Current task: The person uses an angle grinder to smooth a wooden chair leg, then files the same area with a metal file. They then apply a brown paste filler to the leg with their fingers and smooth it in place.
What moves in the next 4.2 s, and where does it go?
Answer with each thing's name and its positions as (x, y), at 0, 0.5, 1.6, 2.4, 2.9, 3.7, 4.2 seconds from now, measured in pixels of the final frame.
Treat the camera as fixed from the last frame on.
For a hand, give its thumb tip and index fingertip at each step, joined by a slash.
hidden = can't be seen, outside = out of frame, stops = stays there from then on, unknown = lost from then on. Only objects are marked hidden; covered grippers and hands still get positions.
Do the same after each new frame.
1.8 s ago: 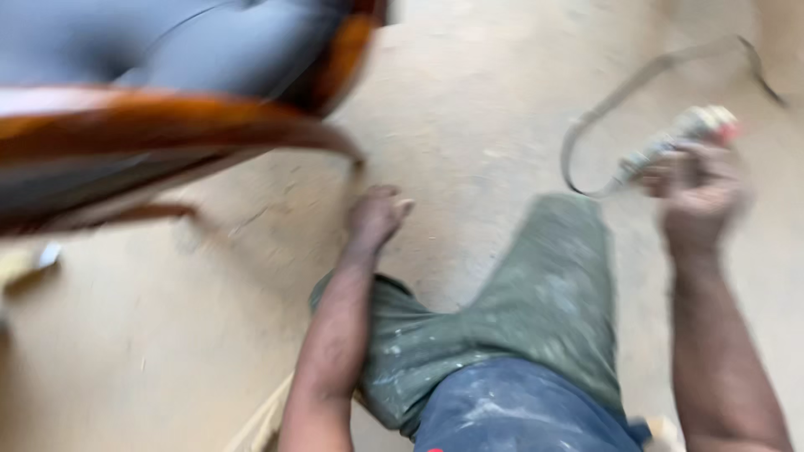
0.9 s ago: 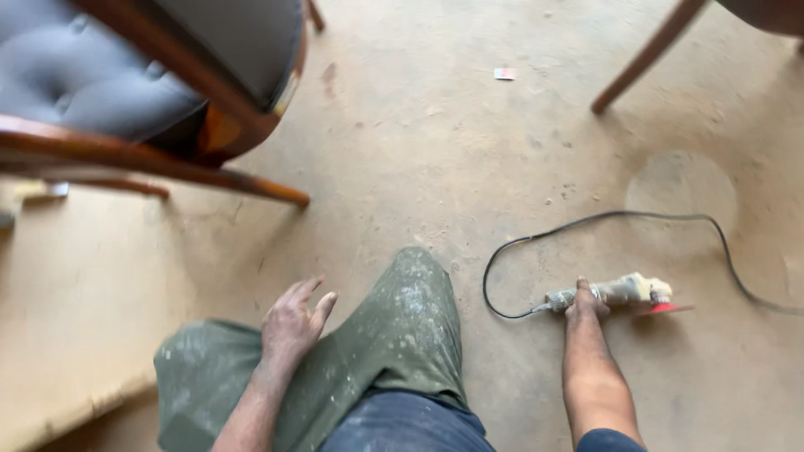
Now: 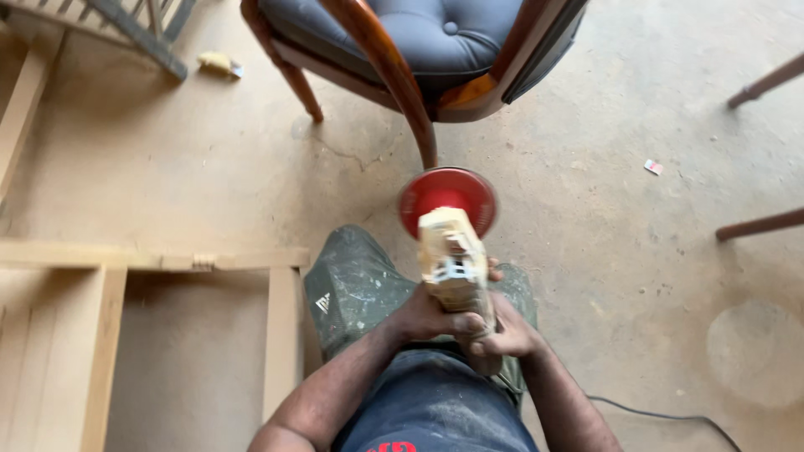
angle grinder with red disc: (455, 261) (343, 216) (350, 161) (357, 157) (357, 154) stops
left hand: (477, 325)/(487, 266) (305, 219)/(361, 212) (346, 168)/(368, 184) (348, 163)/(371, 185) (349, 159)/(371, 181) (349, 155)/(372, 180) (351, 151)/(372, 175)
right hand: (477, 341)/(451, 286) (342, 292)/(353, 250) (334, 234)/(354, 215) (332, 227)/(360, 209) (332, 222)/(360, 207) (333, 219)/(363, 202) (334, 214)/(364, 199)

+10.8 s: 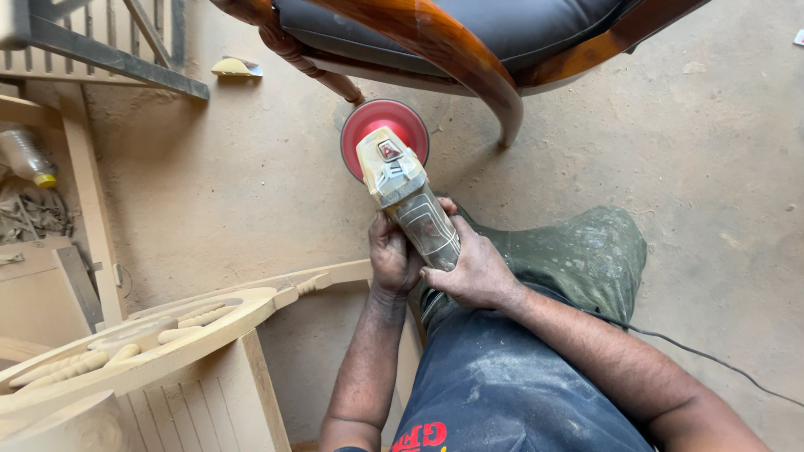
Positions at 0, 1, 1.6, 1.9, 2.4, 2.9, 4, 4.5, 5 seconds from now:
angle grinder with red disc: (402, 191) (528, 213) (758, 241) (765, 229) (758, 220) (795, 233) (771, 284) outside outside
left hand: (377, 208)/(430, 192) (496, 261)/(514, 229) (438, 70)/(395, 86) (443, 72)/(391, 93) (431, 75)/(366, 96) (322, 47)/(297, 97) (782, 347)/(765, 310) (770, 371)/(763, 311) (632, 306)/(619, 272)
right hand: (425, 275)/(441, 220) (521, 321)/(525, 258) (672, 310)/(690, 278) (675, 298)/(696, 261) (681, 286)/(690, 265) (714, 283)/(723, 271) (679, 328)/(733, 313) (777, 360)/outside (802, 340)/outside

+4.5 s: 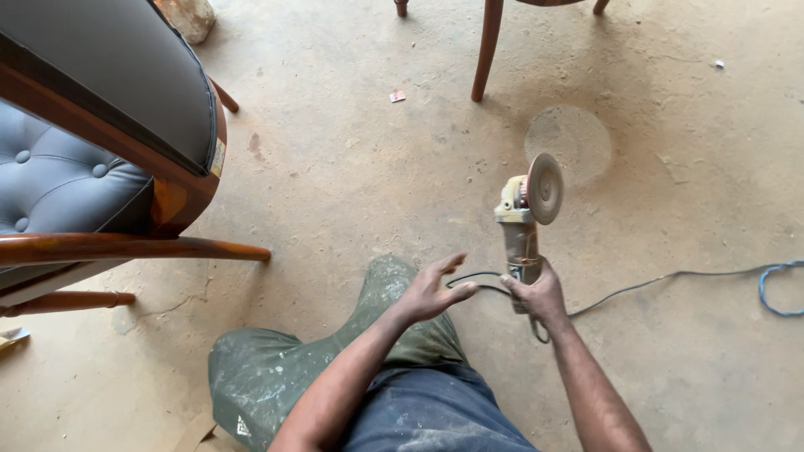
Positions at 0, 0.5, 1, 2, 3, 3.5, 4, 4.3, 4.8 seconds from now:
angle grinder with red disc: (521, 226) (565, 223) (563, 230) (571, 240) stops
left hand: (475, 290)/(460, 254) (379, 311)/(366, 293) (389, 303)/(375, 285) (368, 199)/(365, 188) (369, 134)/(365, 124) (382, 100)/(372, 95) (418, 61)/(407, 55) (397, 53)/(385, 45) (400, 39)/(397, 36)
right hand: (500, 278)/(518, 261) (534, 251)/(564, 251) (531, 251)/(572, 250) (571, 259)/(599, 263) (506, 104)/(521, 92) (497, 43)/outside (497, 16)/outside (503, 0)/outside (454, 117)/(474, 109)

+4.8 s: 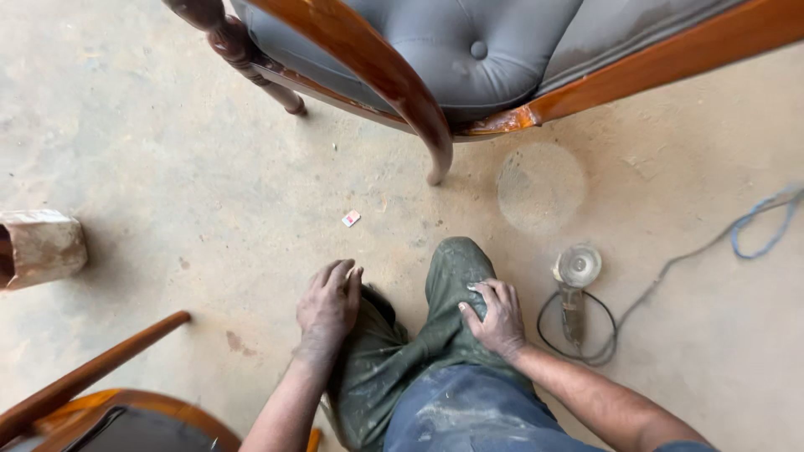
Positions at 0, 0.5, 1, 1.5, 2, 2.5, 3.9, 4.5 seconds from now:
left hand: (364, 263)/(355, 254) (379, 315)/(367, 313) (582, 439)/(547, 414) outside outside outside outside outside
right hand: (454, 301)/(467, 276) (508, 415)/(518, 389) outside outside outside outside outside outside

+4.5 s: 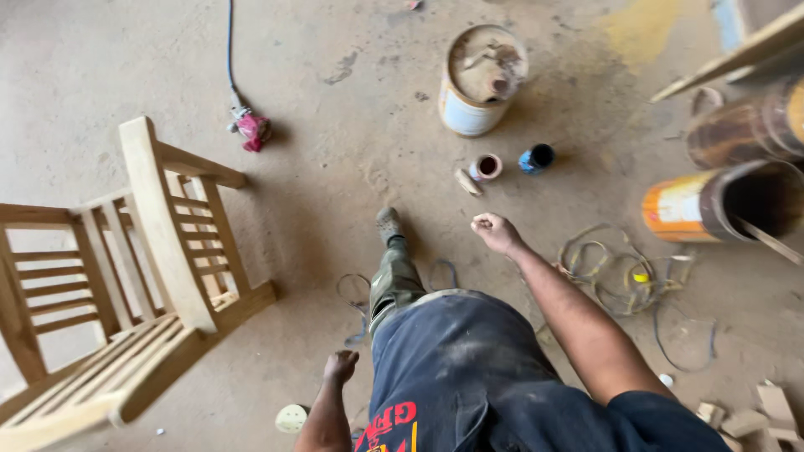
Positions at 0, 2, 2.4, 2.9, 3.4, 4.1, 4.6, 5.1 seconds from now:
flat metal file: hidden hidden outside outside (416, 104) outside outside outside
right hand: (453, 217)/(460, 212) (390, 6)/(410, 27) outside/(395, 3) (326, 28)/(319, 49) (300, 175)/(300, 186) (185, 380)/(192, 381) outside outside

